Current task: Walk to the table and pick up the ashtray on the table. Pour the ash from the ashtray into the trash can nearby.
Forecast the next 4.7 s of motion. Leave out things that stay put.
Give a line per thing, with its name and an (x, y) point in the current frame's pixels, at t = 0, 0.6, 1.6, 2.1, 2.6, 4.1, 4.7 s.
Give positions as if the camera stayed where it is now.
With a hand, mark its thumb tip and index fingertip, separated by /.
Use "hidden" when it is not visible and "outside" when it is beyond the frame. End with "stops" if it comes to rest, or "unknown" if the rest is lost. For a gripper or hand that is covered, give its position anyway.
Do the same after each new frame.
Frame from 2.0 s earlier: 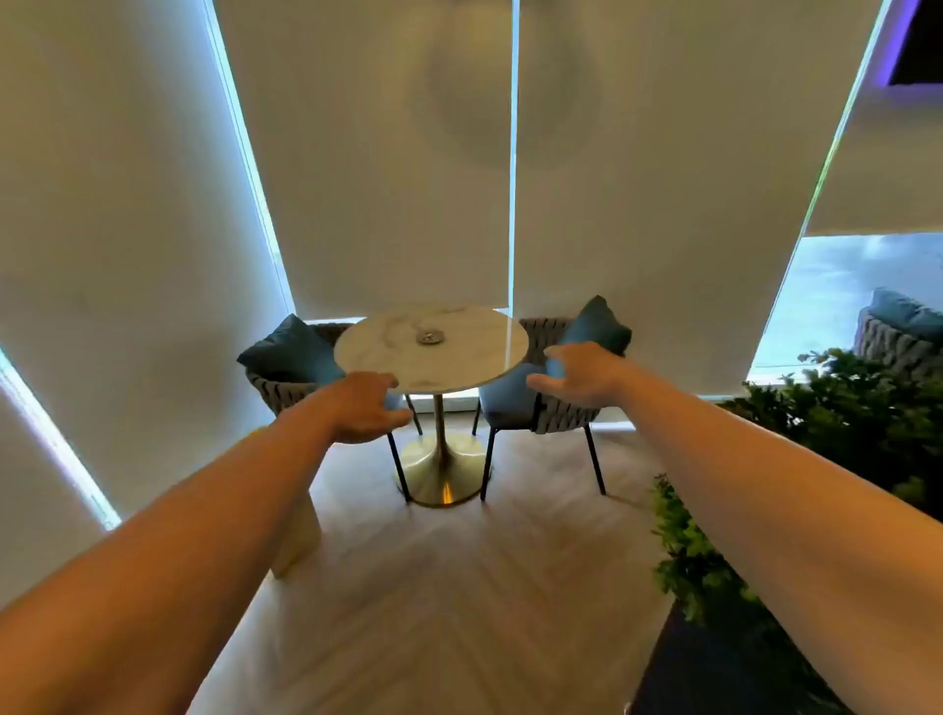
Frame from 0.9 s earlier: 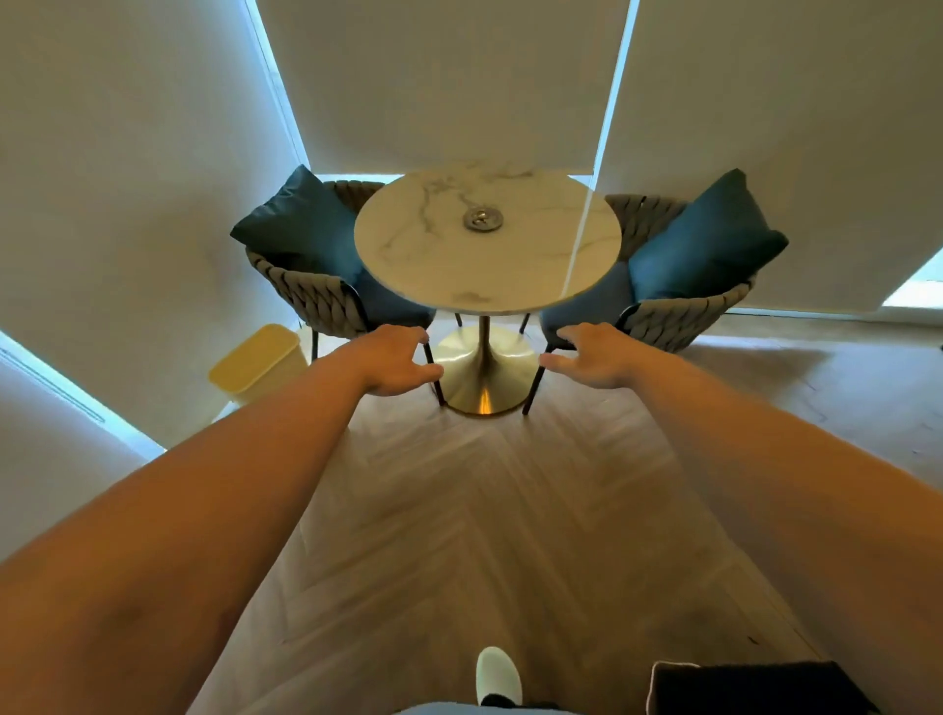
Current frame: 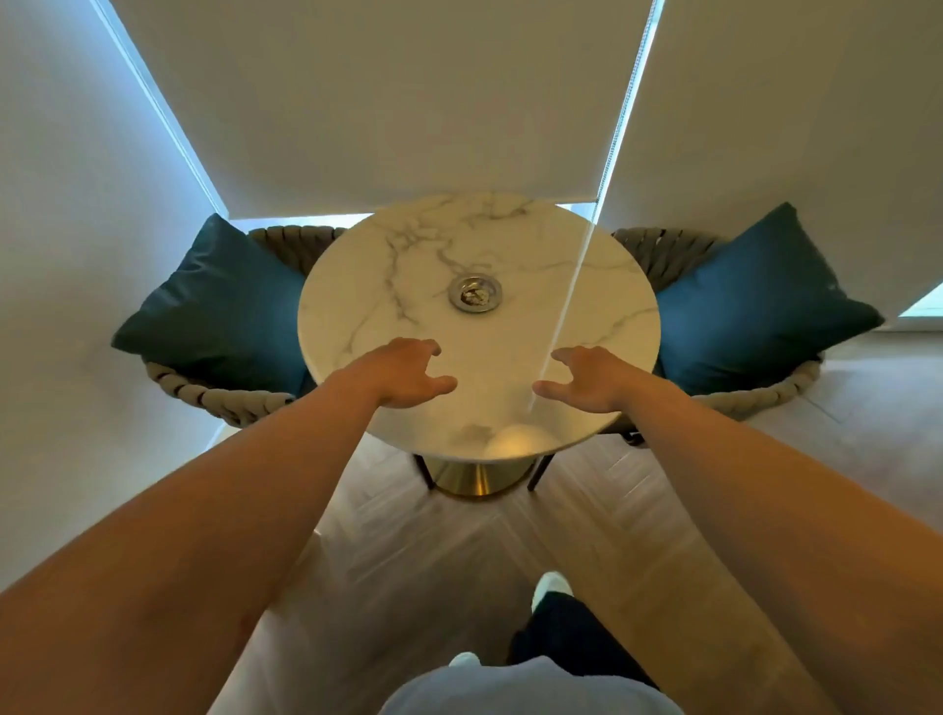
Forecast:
round metal ashtray: (474, 292) (474, 292) (474, 292) (475, 292) (475, 274) (460, 316) (368, 421)
left hand: (455, 381)/(435, 349) (478, 293)/(453, 277) (466, 305)/(451, 276) (473, 311)/(460, 278) (478, 291)/(460, 262) (472, 349)/(434, 291) (414, 447)/(323, 404)
right hand: (532, 384)/(555, 349) (526, 290)/(538, 269) (486, 301)/(500, 269) (485, 317)/(486, 274) (481, 301)/(486, 261) (493, 299)/(489, 312) (393, 387)/(409, 413)

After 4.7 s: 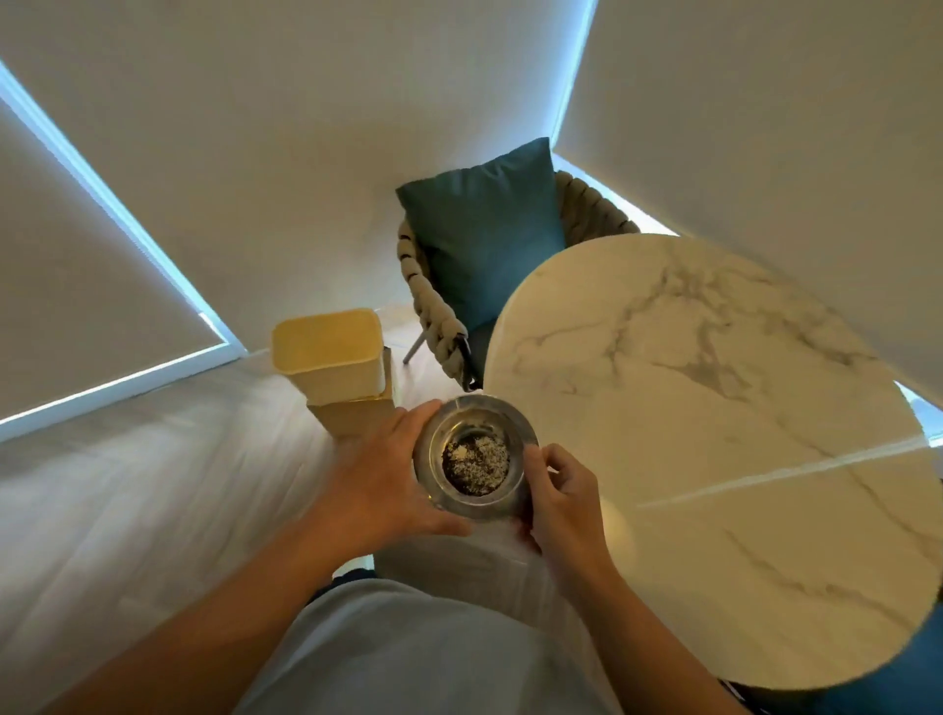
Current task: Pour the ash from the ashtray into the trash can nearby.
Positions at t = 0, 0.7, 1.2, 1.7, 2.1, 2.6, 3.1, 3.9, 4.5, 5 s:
round metal ashtray: (476, 456) (265, 337) (330, 302) (338, 321) (319, 324) (321, 330) (322, 343) (317, 326) (310, 320) (293, 305)
left hand: (487, 529)/(457, 403) (257, 382)/(238, 290) (287, 351)/(275, 309) (295, 374)/(278, 313) (295, 374)/(281, 312) (295, 375)/(280, 313) (294, 376)/(280, 314) (315, 351)/(302, 308) (309, 342)/(302, 306) (287, 330)/(277, 285)
right hand: (526, 446)/(517, 481) (319, 336)/(311, 354) (354, 295)/(353, 311) (358, 317)/(355, 328) (344, 333)/(341, 332) (346, 342)/(343, 339) (345, 353)/(342, 348) (340, 328)/(339, 334) (309, 336)/(326, 300) (297, 336)/(316, 281)

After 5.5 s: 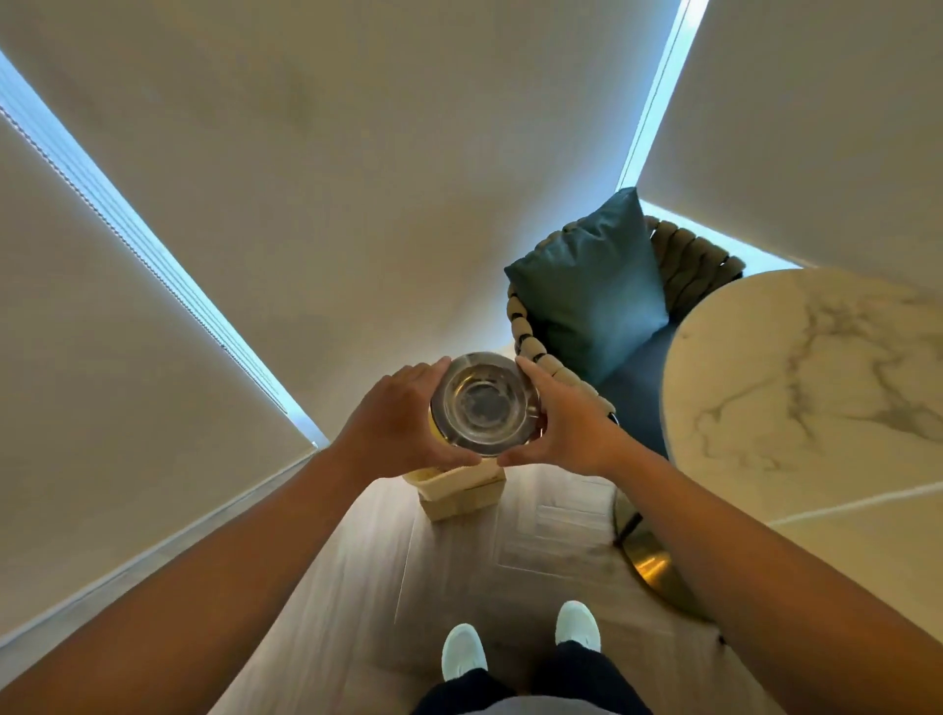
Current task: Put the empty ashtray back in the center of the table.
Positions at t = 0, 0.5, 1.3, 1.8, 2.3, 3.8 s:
round metal ashtray: (485, 402) (689, 535) outside outside outside (936, 476)
left hand: (491, 452)/(464, 368) (684, 610)/(661, 471) outside outside outside (930, 502)/(900, 445)
right hand: (490, 458)/(505, 360) (682, 622)/(714, 476) outside outside outside (937, 515)/outside

